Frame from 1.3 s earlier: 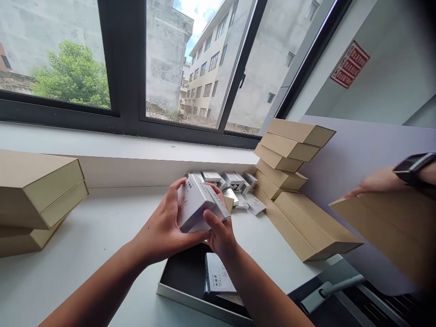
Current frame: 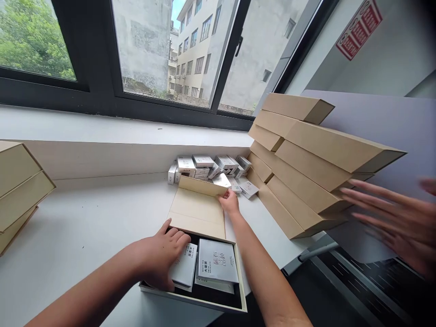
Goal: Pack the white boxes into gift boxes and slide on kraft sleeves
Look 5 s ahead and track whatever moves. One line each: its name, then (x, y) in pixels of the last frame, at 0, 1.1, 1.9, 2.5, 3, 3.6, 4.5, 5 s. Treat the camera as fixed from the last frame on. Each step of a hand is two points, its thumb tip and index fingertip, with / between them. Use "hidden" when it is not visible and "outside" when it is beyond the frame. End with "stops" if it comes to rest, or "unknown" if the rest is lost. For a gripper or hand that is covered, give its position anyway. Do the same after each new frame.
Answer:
kraft gift box: (199, 259) (194, 226) (168, 227) outside outside stops
kraft gift box: (339, 151) (339, 151) (339, 151) (339, 151) (339, 151) hidden (169, 238) (156, 262)
left hand: (169, 288)/(190, 255) (156, 228)/(172, 207) (126, 179)/(138, 181) (119, 182)/(128, 186) (123, 182)/(131, 185) (128, 188)/(132, 188) (134, 205)/(143, 206) (151, 206)/(158, 207)
right hand: (215, 194)/(221, 192) (223, 233)/(213, 207) unknown

